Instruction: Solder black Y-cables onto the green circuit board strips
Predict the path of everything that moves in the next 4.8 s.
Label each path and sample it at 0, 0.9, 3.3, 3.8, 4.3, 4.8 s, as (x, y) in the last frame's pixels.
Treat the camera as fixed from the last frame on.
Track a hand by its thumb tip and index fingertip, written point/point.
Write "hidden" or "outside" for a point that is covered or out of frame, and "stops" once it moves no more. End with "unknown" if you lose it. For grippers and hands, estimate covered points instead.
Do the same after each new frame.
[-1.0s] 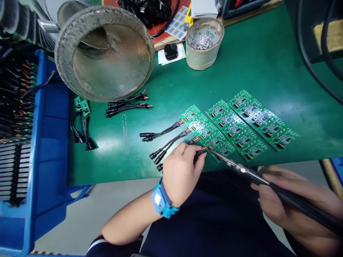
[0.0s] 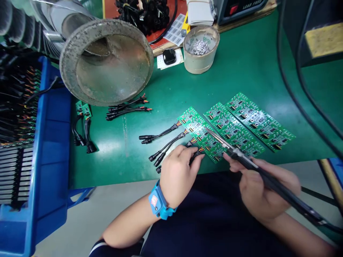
soldering iron: (265, 177) (258, 185) (263, 174) (256, 179) (257, 175) (252, 162)
green circuit board strip: (204, 134) (193, 128) stops
black Y-cable: (191, 158) (179, 153) stops
left hand: (200, 155)/(197, 149) (191, 148)/(196, 146) (191, 152)/(193, 144) stops
right hand: (243, 172)/(256, 162) (238, 181)/(242, 172) (248, 176)/(252, 169) (235, 174)/(237, 175) (240, 173)/(242, 170) unknown

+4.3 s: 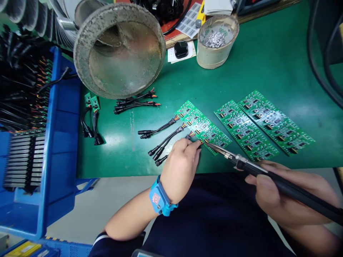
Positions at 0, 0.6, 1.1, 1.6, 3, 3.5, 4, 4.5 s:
soldering iron: (273, 178) (268, 165) (263, 154) (271, 157) hidden (272, 199) (279, 197) (275, 194)
black Y-cable: (186, 152) (186, 152) (181, 151) (178, 152) stops
black Y-cable: hidden hidden hidden (131, 96) (191, 161) (193, 163) stops
left hand: (199, 151)/(201, 142) (199, 151)/(202, 142) (188, 141)/(187, 130) (123, 104)/(124, 99) (201, 159)/(202, 154) stops

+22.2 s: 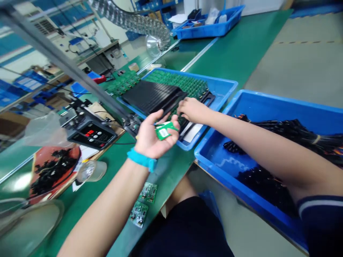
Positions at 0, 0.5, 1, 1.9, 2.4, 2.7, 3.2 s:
small green circuit board: (166, 131) (132, 187) (101, 239) (105, 239) stops
short green circuit board strip: (176, 114) (159, 157) (136, 218) (118, 235) (118, 235) (119, 237) (122, 235)

